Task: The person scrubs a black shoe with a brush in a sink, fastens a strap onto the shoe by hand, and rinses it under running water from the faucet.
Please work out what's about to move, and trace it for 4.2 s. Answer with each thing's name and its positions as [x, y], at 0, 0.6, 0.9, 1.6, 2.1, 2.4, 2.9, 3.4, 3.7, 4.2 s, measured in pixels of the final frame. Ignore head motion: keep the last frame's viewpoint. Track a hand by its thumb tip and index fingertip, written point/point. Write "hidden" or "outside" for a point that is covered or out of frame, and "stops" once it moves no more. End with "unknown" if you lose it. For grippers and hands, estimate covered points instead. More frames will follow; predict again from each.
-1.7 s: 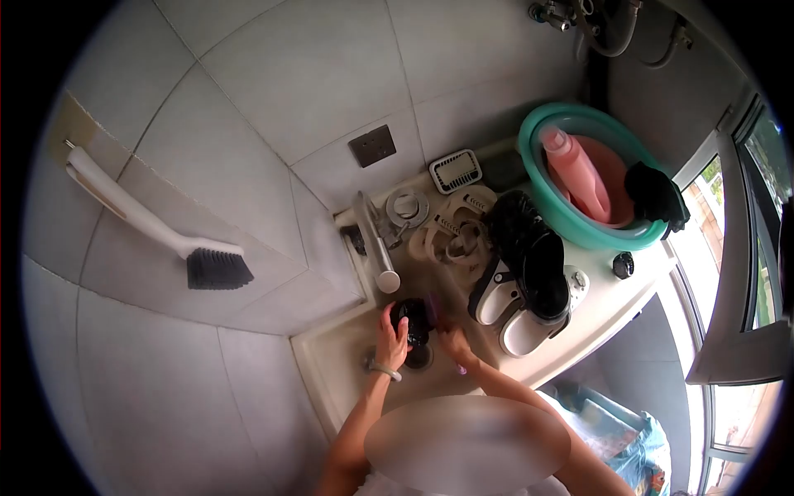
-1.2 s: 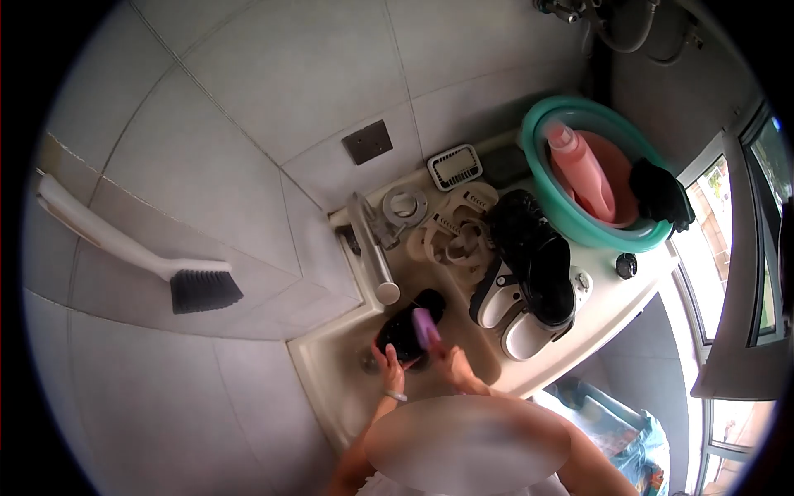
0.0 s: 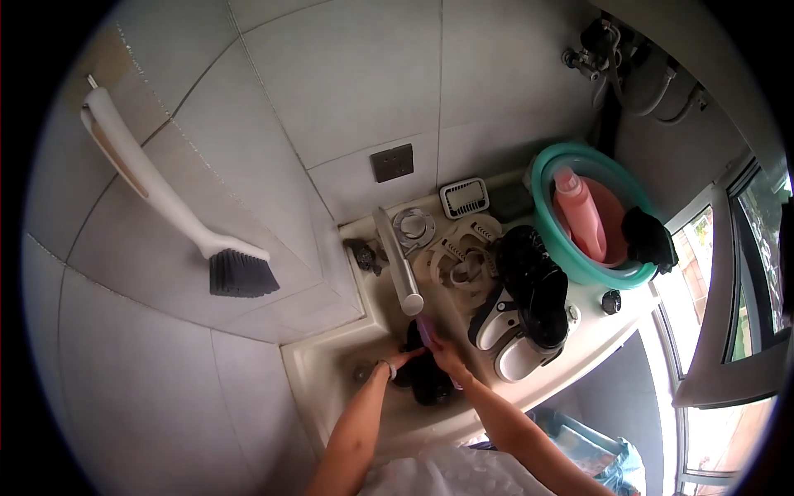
black clog shoe: [424, 368] [413, 363] [415, 362] [415, 365] [406, 351] [412, 356] [414, 355] [412, 353] [412, 355] [401, 329]
purple scrub brush: [431, 337] [433, 359] [421, 336] [425, 320] [429, 336] [427, 309] [427, 306] [430, 304] [424, 335] [428, 326]
left hand: [425, 349]/[410, 343] [404, 313]/[403, 325] [394, 311]/[394, 327] [389, 314]/[390, 330] [373, 306]/[384, 319] [391, 307]/[395, 326] [383, 308]/[395, 318] [383, 306]/[393, 307] [389, 300]/[391, 322] [376, 296]/[384, 309]
right hand: [429, 342]/[430, 335] [435, 374]/[436, 354] [424, 354]/[425, 333] [425, 341]/[427, 321] [432, 357]/[434, 335] [432, 327]/[435, 306] [433, 328]/[436, 307] [433, 325]/[438, 304] [429, 356]/[431, 334] [432, 334]/[433, 319]

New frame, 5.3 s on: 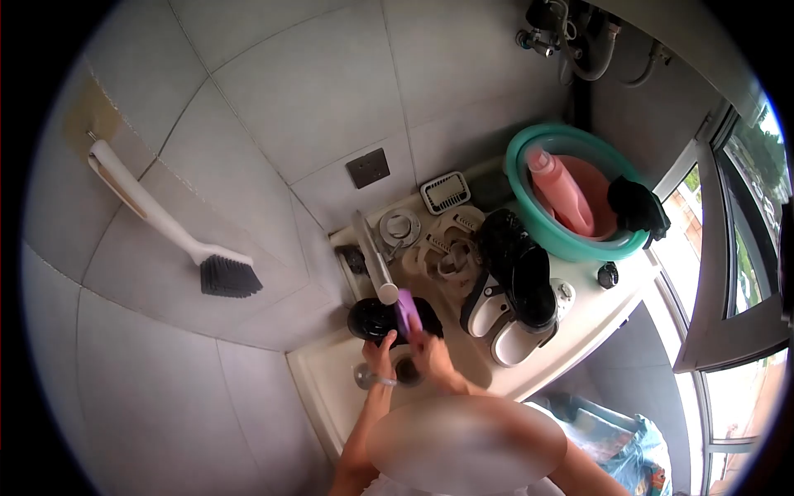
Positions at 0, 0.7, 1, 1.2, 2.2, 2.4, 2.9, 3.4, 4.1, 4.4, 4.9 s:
black clog shoe: [391, 320] [384, 332] [395, 343] [417, 351] [417, 347] [402, 341] [396, 345] [393, 345] [380, 334] [378, 340] [391, 345]
purple scrub brush: [409, 320] [443, 337] [432, 339] [457, 373] [432, 310] [418, 336] [423, 310] [412, 336] [425, 318] [417, 322] [419, 327]
left hand: [394, 332]/[383, 322] [387, 352]/[373, 341] [409, 372]/[394, 349] [420, 382]/[423, 357] [424, 344]/[423, 338] [412, 338]/[412, 327] [414, 348]/[416, 333] [409, 343]/[406, 331] [397, 350]/[399, 344] [408, 350]/[411, 343] [423, 354]/[426, 347]
right hand: [411, 336]/[413, 319] [444, 348]/[446, 333] [436, 325]/[418, 339] [434, 321]/[409, 336] [437, 336]/[434, 318] [429, 357]/[423, 335] [426, 332]/[424, 327] [421, 349]/[416, 329] [435, 328]/[430, 312] [427, 336]/[422, 322] [424, 341]/[422, 328]

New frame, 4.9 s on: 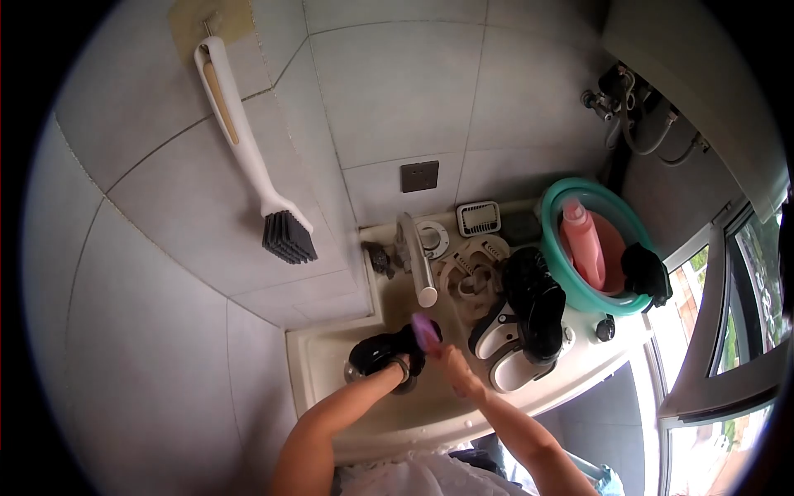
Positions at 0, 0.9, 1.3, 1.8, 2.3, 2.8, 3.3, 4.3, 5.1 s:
black clog shoe: [392, 348] [406, 356] [399, 351] [398, 345] [410, 351] [403, 353] [401, 357] [412, 352] [413, 353]
purple scrub brush: [428, 337] [433, 328] [431, 335] [435, 322] [440, 322] [414, 340] [437, 324] [440, 342] [446, 346]
left hand: [422, 364]/[425, 359] [416, 362]/[414, 357] [407, 356]/[405, 346] [404, 351]/[402, 338] [423, 343]/[424, 326] [412, 338]/[426, 321] [385, 336]/[410, 318] [427, 352]/[430, 343] [405, 317]/[403, 317]
right hand: [430, 351]/[429, 339] [433, 345]/[433, 328] [435, 354]/[436, 334] [437, 334]/[436, 315] [439, 346]/[441, 325] [421, 357]/[421, 342] [437, 337]/[434, 342] [422, 363]/[443, 338] [448, 351]/[442, 349]

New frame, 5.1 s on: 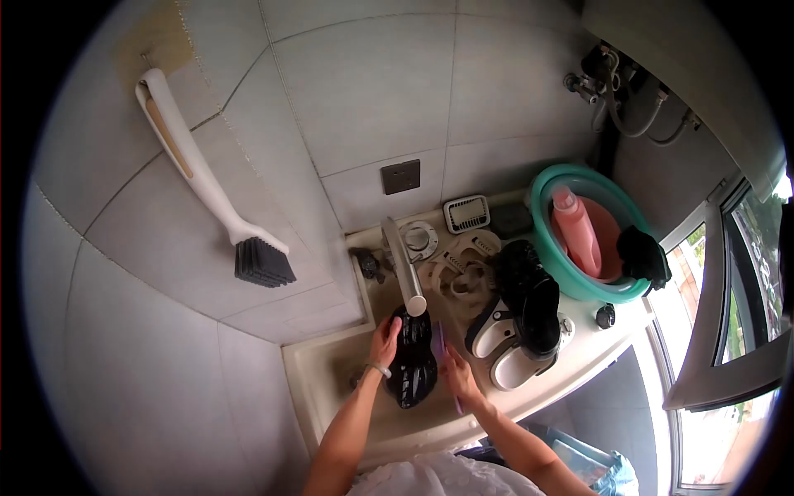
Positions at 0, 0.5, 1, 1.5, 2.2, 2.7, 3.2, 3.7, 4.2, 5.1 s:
black clog shoe: [411, 357] [421, 369] [412, 365] [407, 369] [405, 338] [413, 338] [413, 343] [415, 336] [425, 339] [414, 347]
purple scrub brush: [443, 348] [427, 321] [429, 346] [435, 336] hidden hidden hidden hidden hidden hidden
left hand: [399, 323]/[397, 322] [400, 318]/[400, 336] [392, 312]/[397, 328] [392, 325]/[410, 323] [383, 344]/[403, 343] [385, 319]/[408, 314] [422, 332]/[424, 325] [418, 319]/[421, 313] [432, 330]/[431, 327] [390, 328]/[418, 325]
right hand: [445, 353]/[439, 352] [427, 338]/[425, 324] [433, 362]/[433, 341] [443, 347]/[439, 332] [410, 346]/[411, 319] [414, 316]/[443, 295] [421, 320]/[424, 308] [437, 337]/[435, 319] [443, 335]/[437, 334] [445, 362]/[447, 347]

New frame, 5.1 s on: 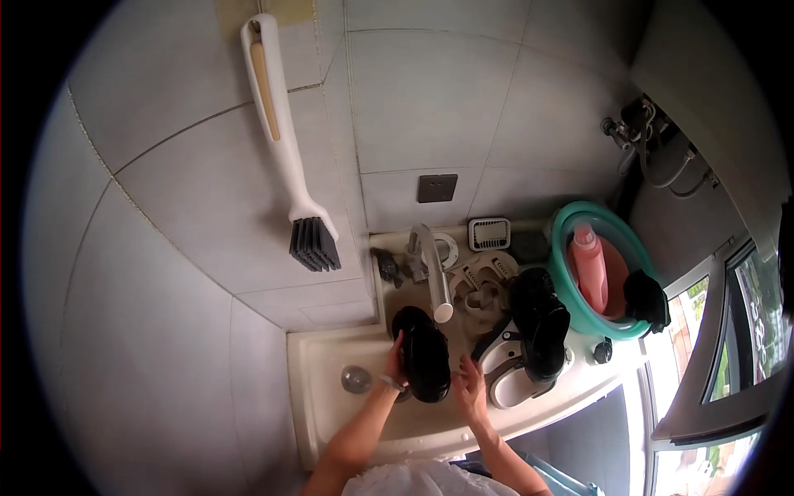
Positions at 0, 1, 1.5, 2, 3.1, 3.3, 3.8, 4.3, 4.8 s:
black clog shoe: [422, 353] [429, 333] [432, 339] [419, 352] [435, 347] [430, 349] [420, 343] [418, 339] [394, 348]
left hand: [402, 332]/[429, 333] [418, 316]/[436, 324] [435, 316]/[430, 303] [433, 328]/[420, 301] [449, 316]/[440, 298] [446, 343]/[436, 311] [418, 354]/[423, 349] [414, 372]/[411, 350] [401, 361]/[376, 322]
right hand: [452, 372]/[455, 358] [433, 344]/[437, 336] [452, 324]/[432, 331] [433, 323]/[430, 334] [455, 354]/[443, 351] [457, 353]/[443, 349] [461, 332]/[440, 334] [452, 348]/[442, 350] [436, 361]/[429, 353]

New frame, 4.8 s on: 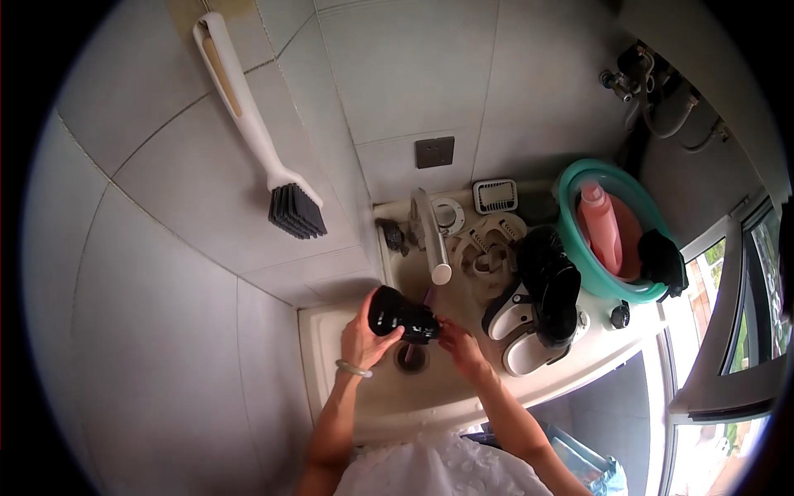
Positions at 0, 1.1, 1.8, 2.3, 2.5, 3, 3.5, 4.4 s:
black clog shoe: [402, 317] [362, 337] [417, 361] [606, 232] [608, 244] [599, 247] stops
purple scrub brush: [424, 303] [445, 322] [474, 373] [472, 374] [472, 372] [471, 377] [453, 366] hidden
black clog shoe: [550, 285] [550, 285] [550, 285] [550, 285] [550, 285] [550, 285] [540, 271] [425, 332]
left hand: [405, 328]/[378, 291] [362, 351]/[335, 313] [396, 398]/[363, 346] [603, 236]/[577, 211] [610, 224]/[585, 219] [583, 242]/[570, 230] [543, 261]/[551, 258] [410, 334]/[426, 330]
right hand: [446, 329]/[439, 320] [453, 339]/[446, 332] [462, 378]/[455, 369] [461, 376]/[455, 370] [460, 376]/[454, 370] [457, 380]/[451, 376] [444, 378]/[447, 361] [460, 379]/[459, 371]

